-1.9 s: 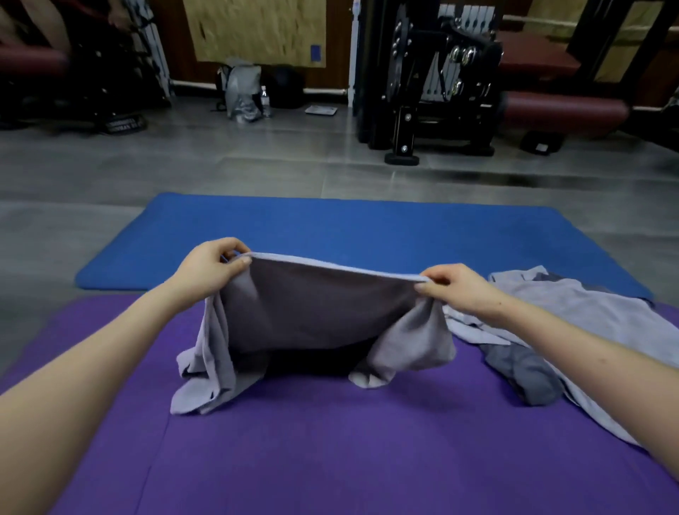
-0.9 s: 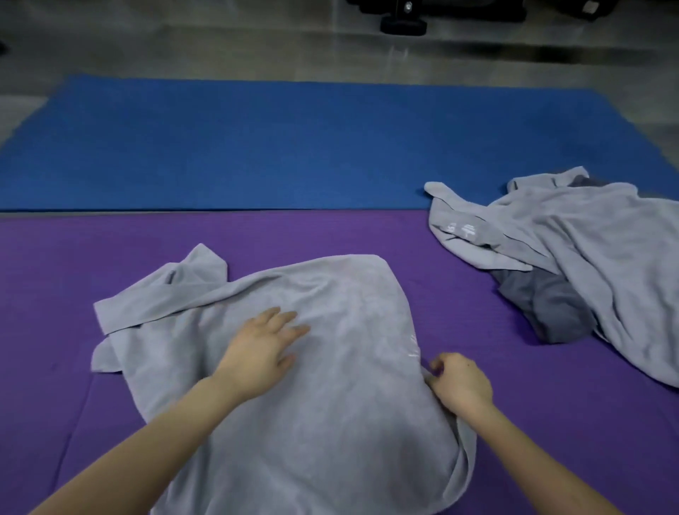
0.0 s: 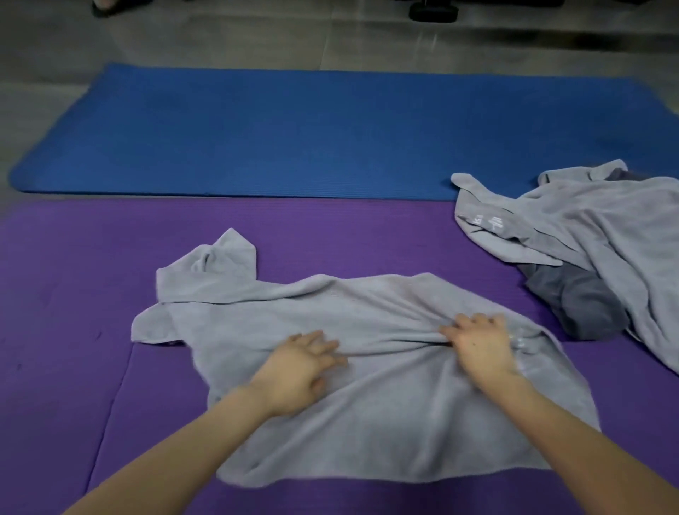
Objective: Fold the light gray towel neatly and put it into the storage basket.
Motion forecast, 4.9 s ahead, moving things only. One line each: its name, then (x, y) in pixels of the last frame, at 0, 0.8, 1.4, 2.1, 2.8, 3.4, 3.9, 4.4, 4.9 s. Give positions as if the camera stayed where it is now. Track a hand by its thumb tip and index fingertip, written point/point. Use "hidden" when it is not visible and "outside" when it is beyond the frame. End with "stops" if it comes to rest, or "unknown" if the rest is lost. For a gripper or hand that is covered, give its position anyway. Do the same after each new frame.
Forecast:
light gray towel: (371, 372) (361, 356) (329, 363) (230, 348) (300, 345) (272, 379) (256, 340) (245, 343) (297, 369)
left hand: (319, 383)/(339, 371) (163, 306)/(159, 297) (155, 360)/(143, 357) (50, 379)/(35, 343) (13, 426)/(20, 431) (74, 337)/(87, 322) (153, 259)/(146, 243) (177, 260)/(176, 245) (344, 310)/(355, 284)
right hand: (469, 353)/(460, 351) (239, 284)/(243, 242) (274, 244)/(289, 237) (149, 182)/(147, 171) (176, 432)/(202, 406) (216, 320)/(234, 306) (241, 277)/(260, 250) (255, 284)/(267, 262) (453, 315)/(461, 310)

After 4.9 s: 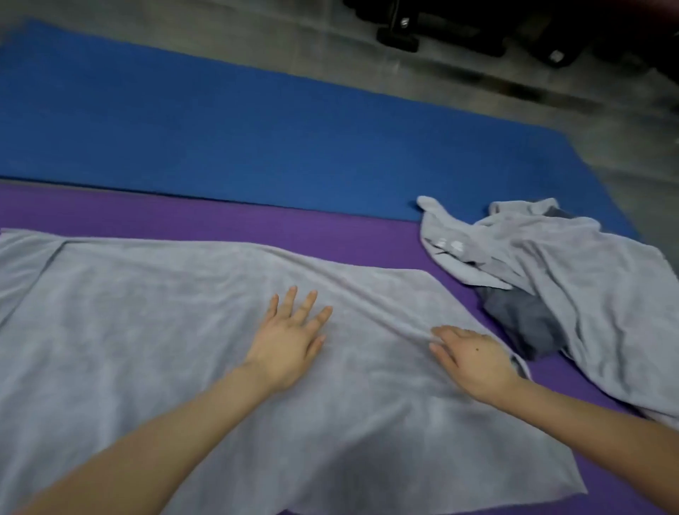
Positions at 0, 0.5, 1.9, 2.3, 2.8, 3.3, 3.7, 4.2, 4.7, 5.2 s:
light gray towel: (265, 398) (309, 384) (339, 390) (366, 371) (316, 363) (305, 351) (294, 385) (294, 385) (238, 356) (193, 353)
left hand: (325, 335)/(331, 304) (409, 319)/(411, 293) (440, 300)/(451, 300) (471, 244)/(472, 232) (442, 407)/(428, 384) (441, 414)/(454, 386) (219, 409)/(220, 367) (1, 405)/outside outside outside
right hand: (428, 338)/(431, 331) (482, 349)/(484, 348) (524, 353)/(522, 342) (547, 311)/(539, 297) (561, 437)/(565, 435) (529, 467)/(518, 414) (360, 467)/(359, 441) (185, 375)/(182, 329) (108, 296)/(118, 265) (43, 317)/(67, 267)

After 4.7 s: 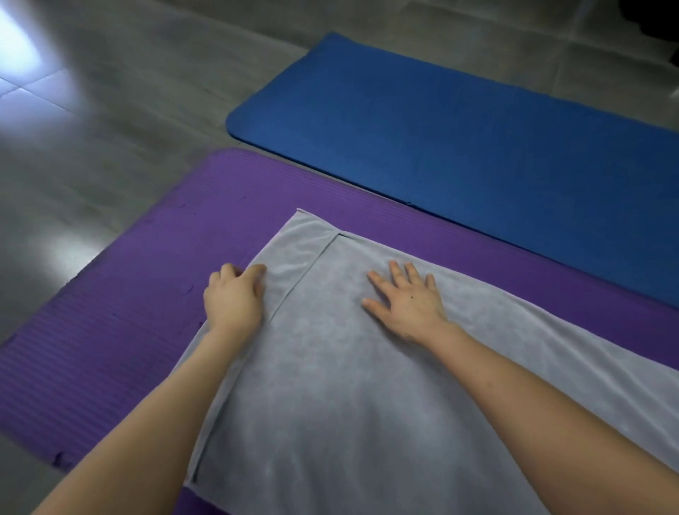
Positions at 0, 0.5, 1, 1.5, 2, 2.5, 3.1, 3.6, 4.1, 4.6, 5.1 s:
light gray towel: (435, 398) (396, 375) (424, 387) (459, 411) (472, 436) (480, 430) (472, 432) (439, 430) (499, 431) outside (531, 491)
left hand: (255, 279)/(258, 265) (209, 258)/(223, 239) (249, 269)/(245, 268) (116, 402)/(104, 403) (82, 408)/(85, 401) (209, 315)/(204, 308) (218, 315)/(221, 313) (361, 348)/(354, 318) (676, 512)/(665, 469) outside outside
right hand: (364, 298)/(371, 268) (310, 296)/(330, 255) (378, 297)/(389, 264) outside/(324, 496) outside (372, 426)/(375, 393) (374, 429)/(375, 385) (463, 503)/(448, 478) outside outside outside

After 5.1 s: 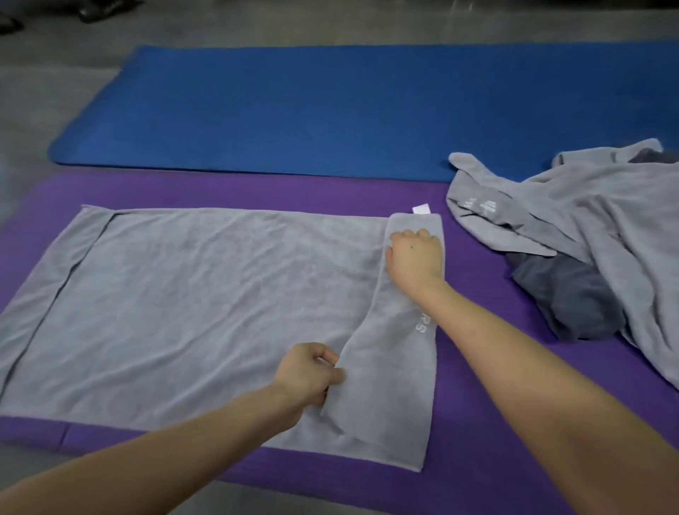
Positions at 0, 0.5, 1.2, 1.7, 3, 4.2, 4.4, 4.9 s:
light gray towel: (233, 319) (237, 320) (112, 316) (81, 322) (112, 306) (227, 62) (249, 180) (263, 354)
left hand: (343, 372)/(341, 367) (339, 353)/(339, 349) (7, 334)/outside outside outside outside (94, 199)/(89, 177) (108, 393)/(110, 373)
right hand: (396, 245)/(398, 244) (404, 224)/(407, 226) (171, 134)/(173, 153) (47, 175)/(63, 189) (124, 181)/(123, 182) outside (436, 229)/(417, 222) (408, 446)/(389, 441)

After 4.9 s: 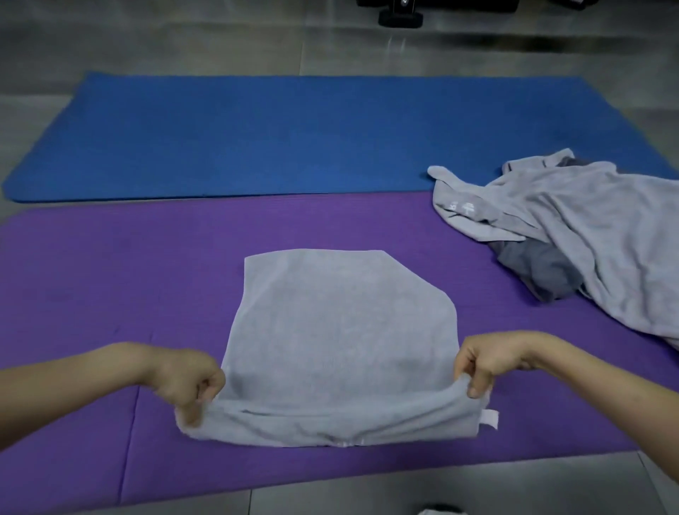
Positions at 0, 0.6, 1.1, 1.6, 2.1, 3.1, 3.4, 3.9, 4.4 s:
light gray towel: (339, 350) (344, 345) (342, 337) (342, 336) (341, 345) (351, 321) (346, 305) stops
left hand: (190, 420)/(194, 398) (272, 254)/(275, 247) (272, 263)/(261, 262) (270, 248)/(261, 246) (254, 259)/(248, 252) (249, 322)/(242, 320) (268, 255)/(263, 252) (264, 252)/(248, 240) (224, 367)/(239, 353)
right hand: (473, 399)/(461, 397) (390, 261)/(392, 247) (397, 290)/(399, 276) (443, 259)/(445, 255) (426, 293)/(433, 278) (474, 331)/(469, 328) (438, 262)/(433, 255) (424, 274)/(428, 264) (468, 369)/(431, 342)

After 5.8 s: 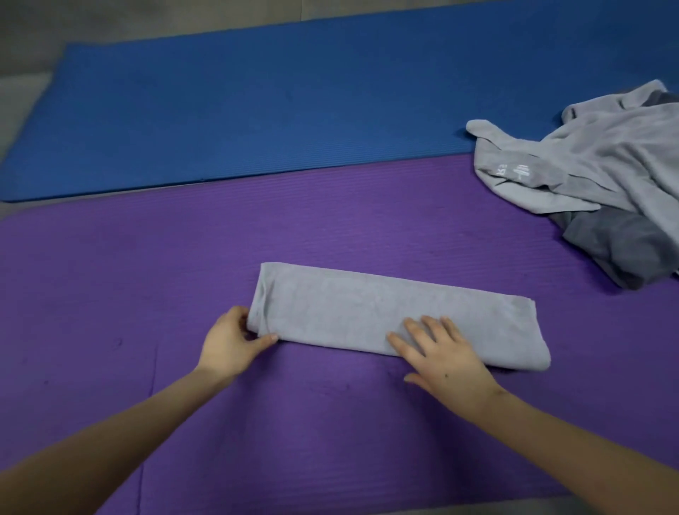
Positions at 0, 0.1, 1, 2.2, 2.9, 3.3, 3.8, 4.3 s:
light gray towel: (398, 315) (399, 315) (400, 329) (357, 343) (353, 334) (340, 302) (338, 296) (339, 296)
left hand: (278, 337)/(258, 323) (263, 337)/(258, 322) (259, 281)/(242, 267) (326, 463)/(375, 443) (366, 431)/(373, 412) (333, 332)/(303, 308) (359, 391)/(337, 322) (335, 386)/(344, 321)
right hand: (417, 382)/(400, 337) (431, 353)/(400, 330) (435, 378)/(397, 360) (407, 476)/(383, 436) (406, 470)/(392, 368) (351, 326)/(361, 318) (368, 372)/(350, 319) (400, 371)/(370, 326)

